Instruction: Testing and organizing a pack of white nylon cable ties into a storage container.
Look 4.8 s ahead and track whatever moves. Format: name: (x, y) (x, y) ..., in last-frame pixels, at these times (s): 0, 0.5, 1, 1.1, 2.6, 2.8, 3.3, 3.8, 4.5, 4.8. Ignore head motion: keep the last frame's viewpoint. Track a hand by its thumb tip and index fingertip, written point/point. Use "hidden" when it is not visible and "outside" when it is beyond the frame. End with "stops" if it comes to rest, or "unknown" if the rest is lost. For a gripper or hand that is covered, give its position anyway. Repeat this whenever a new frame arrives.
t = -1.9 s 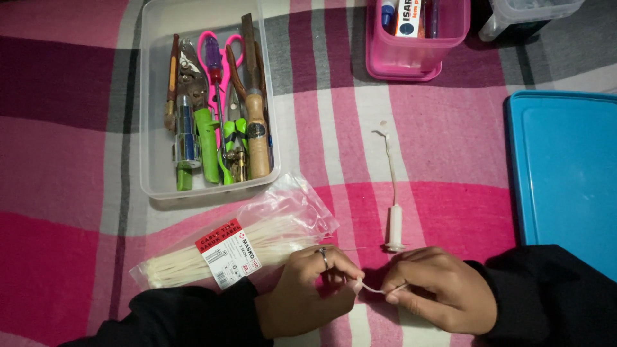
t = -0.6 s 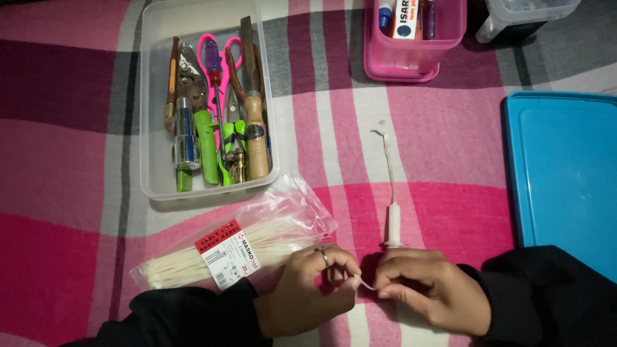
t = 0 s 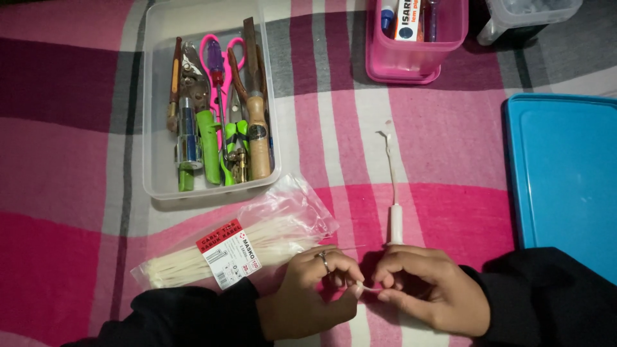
single white cable tie: (372, 290) (374, 301) (375, 299) (374, 294) (390, 296) (383, 296) (384, 296) (385, 301) (377, 287) (376, 290)
left hand: (359, 290)/(353, 279) (367, 309)/(368, 297) (370, 308)/(369, 296) (369, 300)/(366, 292) (349, 280)/(341, 272) (349, 286)/(345, 286) (372, 309)/(373, 295) (371, 320)/(372, 313) (370, 294)/(368, 287) (370, 296)/(371, 286)
right hand: (382, 300)/(379, 288) (381, 311)/(376, 294) (383, 305)/(382, 294) (380, 300)/(382, 290) (391, 307)/(387, 264) (401, 283)/(405, 254) (385, 303)/(406, 292) (389, 305)/(416, 297) (391, 294)/(416, 287) (391, 302)/(401, 294)

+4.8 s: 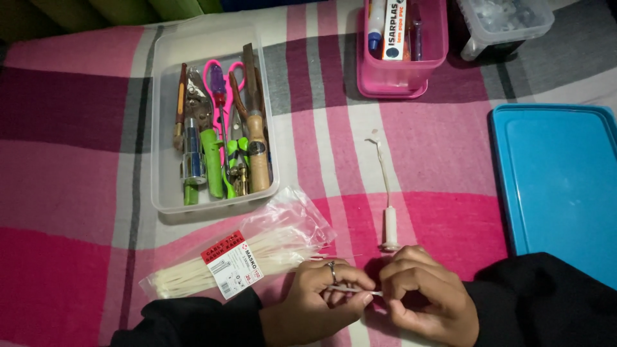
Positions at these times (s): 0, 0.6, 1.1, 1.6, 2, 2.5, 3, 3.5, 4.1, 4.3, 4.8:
single white cable tie: (371, 292) (366, 293) (362, 290) (367, 293) (365, 293) (376, 276) (347, 278) (379, 282) (377, 273) (382, 293) (379, 304)
left hand: (367, 299)/(367, 288) (364, 298)/(362, 293) (362, 299)/(361, 295) (364, 298)/(362, 299) (362, 305)/(356, 300) (365, 283)/(365, 283) (330, 283)/(335, 275) (352, 273)/(354, 270) (358, 283)/(363, 268) (363, 289)/(363, 279) (368, 298)/(368, 285)
right hand: (386, 303)/(394, 295) (380, 301)/(380, 289) (379, 300)/(376, 289) (381, 302)/(381, 291) (377, 297)/(376, 286) (387, 280)/(384, 276) (374, 294)/(366, 278) (401, 281)/(399, 272) (393, 280)/(389, 265) (397, 288)/(388, 266) (386, 296)/(386, 280)

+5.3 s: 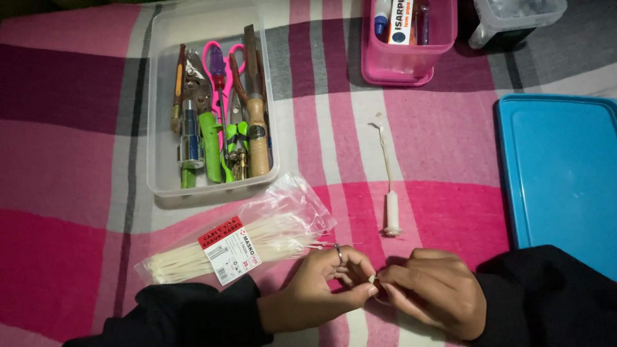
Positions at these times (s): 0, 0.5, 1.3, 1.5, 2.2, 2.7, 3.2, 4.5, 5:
single white cable tie: (381, 300) (379, 306) (398, 280) (378, 294) (377, 287) (371, 280) (372, 276) hidden (372, 289)
left hand: (372, 291)/(373, 280) (365, 288)/(373, 282) (359, 279)/(361, 274) (358, 276)/(360, 271) (361, 279)/(362, 272) (360, 292)/(364, 280) (363, 285)/(362, 275) (371, 291)/(367, 284) (347, 283)/(344, 277)
right hand: (385, 289)/(387, 271) (384, 288)/(388, 273) (388, 293)/(393, 251) (391, 282)/(403, 233) (393, 285)/(406, 244) (373, 297)/(395, 276) (388, 293)/(390, 277) (373, 298)/(374, 281) (387, 300)/(395, 290)

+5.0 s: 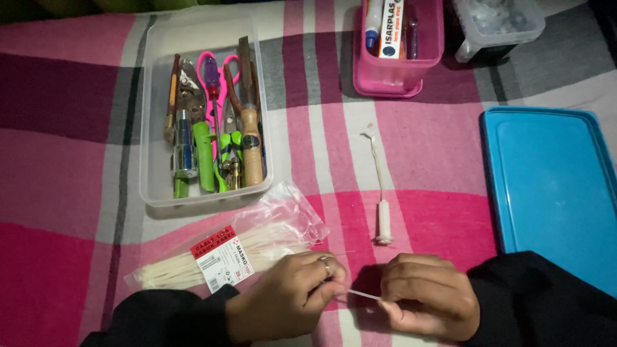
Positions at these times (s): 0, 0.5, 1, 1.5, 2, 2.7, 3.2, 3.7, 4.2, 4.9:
clear bag of white cable ties: (231, 255) (231, 255) (231, 255) (231, 255) (231, 255) (231, 255) (231, 255) (236, 256) (242, 247) (232, 247)
single white cable tie: (364, 294) (346, 299) (331, 284) (331, 283) (323, 306) (358, 327) outside (356, 344) (340, 297) (319, 302)
left hand: (340, 288)/(337, 282) (316, 282)/(306, 280) (282, 238)/(272, 235) (274, 229)/(265, 226) (283, 239)/(281, 235) (352, 331)/(331, 314) (341, 323)/(342, 307) (299, 258)/(307, 220) (228, 230)/(228, 212) (149, 269)/(195, 187)
right hand: (379, 304)/(387, 294) (386, 299)/(394, 288) (388, 289)/(395, 278) (390, 287)/(401, 282) (375, 302)/(387, 292) (374, 316)/(367, 299) (394, 342)/(411, 324) (379, 324)/(372, 311) (380, 272)/(376, 262) (377, 252)/(367, 217)

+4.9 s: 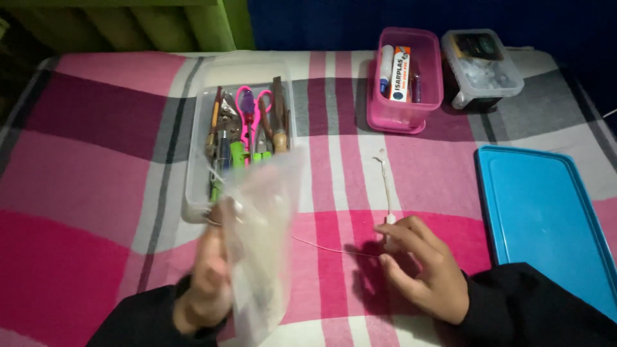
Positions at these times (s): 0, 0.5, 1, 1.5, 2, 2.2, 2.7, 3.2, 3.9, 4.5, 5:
clear bag of white cable ties: (260, 246) (328, 237) (320, 224) (315, 228) (301, 252) (307, 261) (318, 263) (324, 265) (314, 259) stops
white plastic plunger with thin strap: (389, 216) (389, 216) (389, 216) (389, 216) (389, 216) (389, 216) (395, 174) (402, 158) (387, 157) (363, 192) (347, 210)
left hand: (202, 249)/(238, 189) (321, 315)/(313, 207) (328, 284)/(283, 201) (328, 282)/(277, 200) (303, 266)/(298, 202) (322, 277)/(314, 215) (320, 270)/(301, 204) (314, 263)/(305, 211) (306, 242)/(327, 224) (304, 249)/(319, 219) (305, 252)/(320, 215)
right hand: (385, 260)/(377, 228) (392, 190)/(395, 109) (391, 236)/(379, 212) (365, 216)/(374, 200) (390, 185)/(381, 174) (379, 174)/(394, 149) (405, 136)/(416, 102) (421, 113)/(436, 69) (439, 115)/(446, 87) (388, 187)/(390, 183) (375, 187)/(374, 159)

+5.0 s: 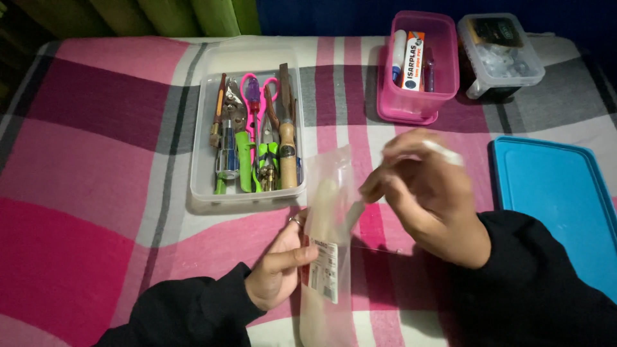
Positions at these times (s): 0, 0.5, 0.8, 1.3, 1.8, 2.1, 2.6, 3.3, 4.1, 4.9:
clear bag of white cable ties: (324, 255) (327, 260) (328, 258) (324, 253) (331, 266) (323, 270) (332, 295) (292, 225) (303, 169) (306, 162)
white plastic plunger with thin strap: (359, 207) (354, 195) (368, 196) (345, 206) hidden hidden hidden hidden (339, 219) (337, 221)
left hand: (312, 247)/(327, 208) (316, 253)/(327, 209) (317, 252)/(325, 208) (314, 248)/(322, 200) (327, 271)/(309, 201) (311, 244)/(304, 199) (324, 266)/(338, 233) (249, 198)/(248, 179) (328, 255)/(330, 231) (319, 250)/(320, 230)
right hand: (387, 182)/(387, 152) (355, 206)/(355, 190) (369, 187)/(363, 168) (361, 198)/(360, 188) (337, 219)/(329, 203) (325, 229)/(313, 209) (319, 259)/(316, 243) (357, 284)/(319, 183) (388, 245)/(382, 229) (389, 251)/(379, 224)

